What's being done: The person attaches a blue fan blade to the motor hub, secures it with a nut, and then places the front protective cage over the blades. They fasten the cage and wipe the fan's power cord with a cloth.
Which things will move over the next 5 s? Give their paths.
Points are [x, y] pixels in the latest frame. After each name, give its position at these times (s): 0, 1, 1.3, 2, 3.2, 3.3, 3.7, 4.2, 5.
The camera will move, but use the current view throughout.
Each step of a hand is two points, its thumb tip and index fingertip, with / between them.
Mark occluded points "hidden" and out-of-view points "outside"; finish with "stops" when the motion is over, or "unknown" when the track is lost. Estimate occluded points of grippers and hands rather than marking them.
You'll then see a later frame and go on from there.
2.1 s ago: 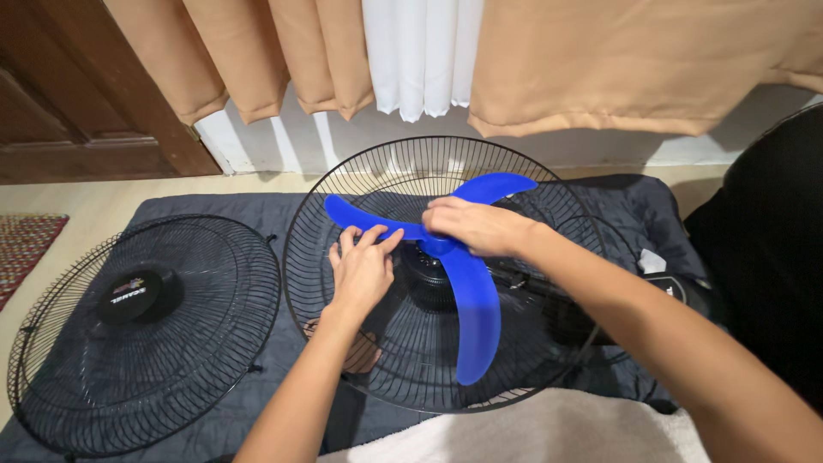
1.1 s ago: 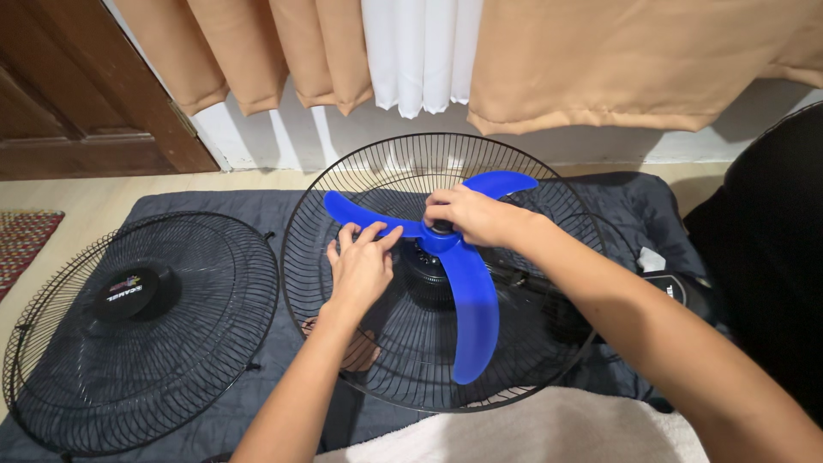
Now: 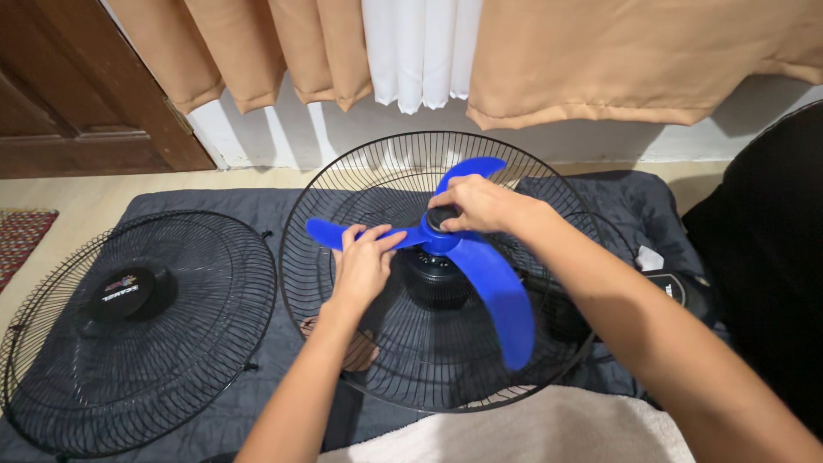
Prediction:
blue three-blade fan propeller: [440, 240] [437, 242] [439, 244] [437, 238] [457, 241] [460, 240] [451, 237] [460, 238] [446, 236]
left hand: [392, 254]/[403, 234] [404, 253]/[402, 235] [405, 252]/[402, 233] [404, 257]/[386, 237] [456, 226]/[440, 207] [459, 223]/[445, 204] [453, 222]/[436, 200] [448, 203]/[435, 201] [444, 226]/[452, 199]
right hand: [447, 230]/[435, 209] [448, 228]/[431, 216] [426, 233]/[432, 201] [447, 248]/[447, 192] [452, 245]/[458, 205] [451, 245]/[456, 203] [450, 247]/[456, 205] [452, 248]/[451, 209] [454, 245]/[459, 204]

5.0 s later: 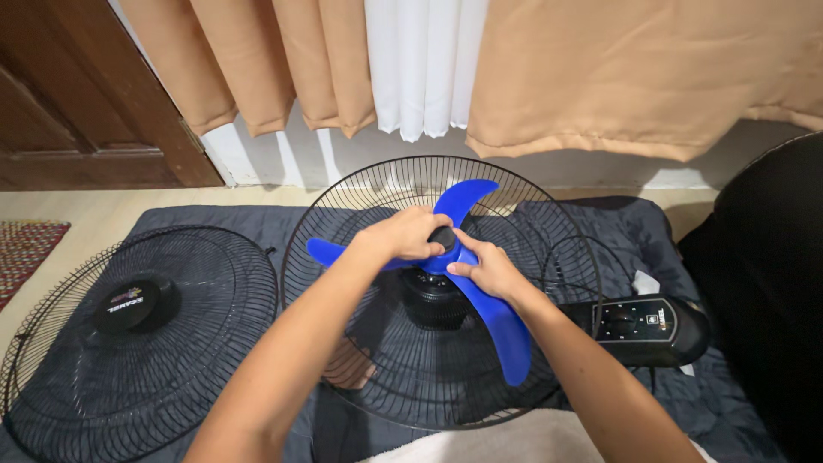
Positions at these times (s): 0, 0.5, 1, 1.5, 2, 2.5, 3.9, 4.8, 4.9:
left hand: [440, 251]/[448, 224] [443, 248]/[440, 224] [454, 246]/[435, 231] [438, 258]/[441, 227] [442, 256]/[438, 220] [429, 245]/[446, 214] [393, 252]/[418, 229] [408, 257]/[428, 229] [405, 255]/[424, 229]

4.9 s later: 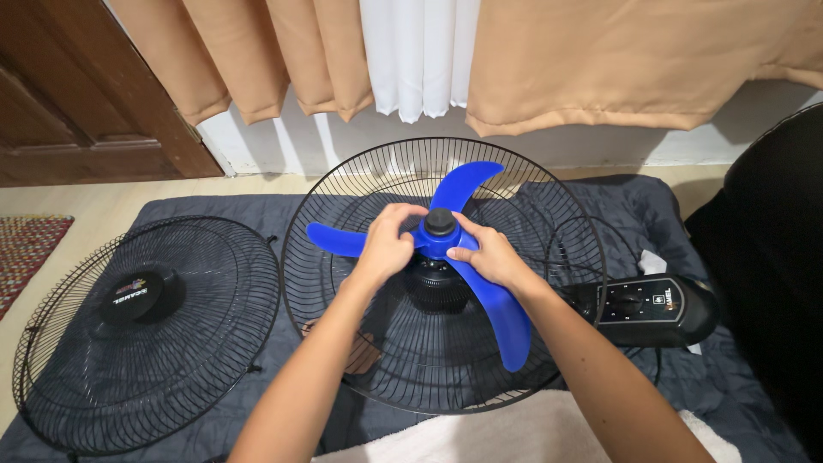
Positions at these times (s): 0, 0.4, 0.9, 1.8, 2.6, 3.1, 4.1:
left hand: [405, 236]/[424, 210] [437, 233]/[436, 204] [436, 236]/[441, 204] [442, 237]/[443, 205] [397, 238]/[419, 210] [394, 238]/[417, 216] [399, 258]/[393, 240]
right hand: [450, 253]/[452, 211] [448, 253]/[453, 211] [449, 253]/[454, 211] [450, 253]/[453, 212] [449, 253]/[453, 210] [448, 253]/[450, 210] [439, 233]/[461, 195]

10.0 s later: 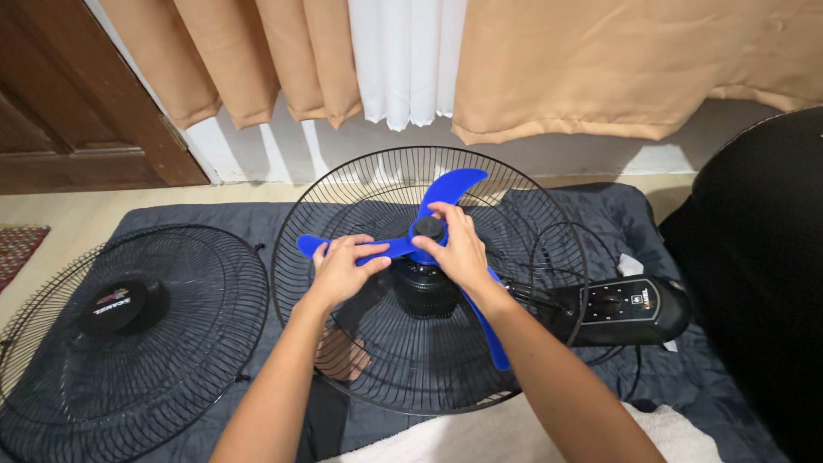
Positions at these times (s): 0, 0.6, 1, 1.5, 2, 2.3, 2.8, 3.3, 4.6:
left hand: [386, 265]/[384, 250] [386, 266]/[384, 251] [386, 265]/[385, 251] [386, 266]/[385, 251] [386, 267]/[385, 252] [386, 266]/[385, 252] [385, 269]/[384, 255] [385, 268]/[384, 254] [181, 359]/[167, 340]
right hand: [420, 243]/[433, 209] [422, 243]/[427, 208] [416, 240]/[433, 209] [415, 240]/[430, 219] [422, 247]/[422, 219] [411, 237]/[438, 219] [414, 244]/[425, 224] [412, 234]/[430, 220] [235, 341]/[245, 309]

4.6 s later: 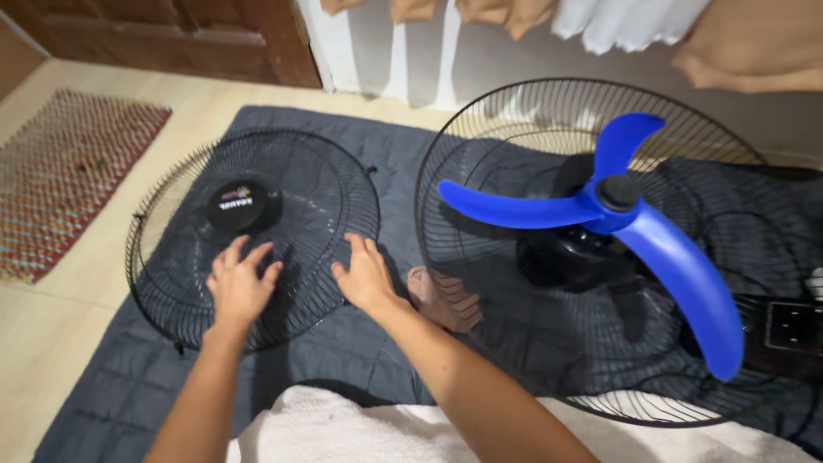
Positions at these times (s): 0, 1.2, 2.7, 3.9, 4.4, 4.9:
black wire front fan cage with logo cap: [247, 224] [234, 217] [446, 186] [570, 238] [578, 232] [582, 218]
left hand: [280, 266]/[268, 245] [244, 264]/[233, 244] [235, 194]/[226, 181] [369, 221]/[345, 201] [375, 216]/[354, 194] [379, 206]/[358, 185]
right hand: [335, 264]/[346, 231] [300, 266]/[344, 226] [627, 294]/[695, 216] [725, 266]/[759, 256] [753, 246]/[768, 234] [757, 239]/[776, 225]

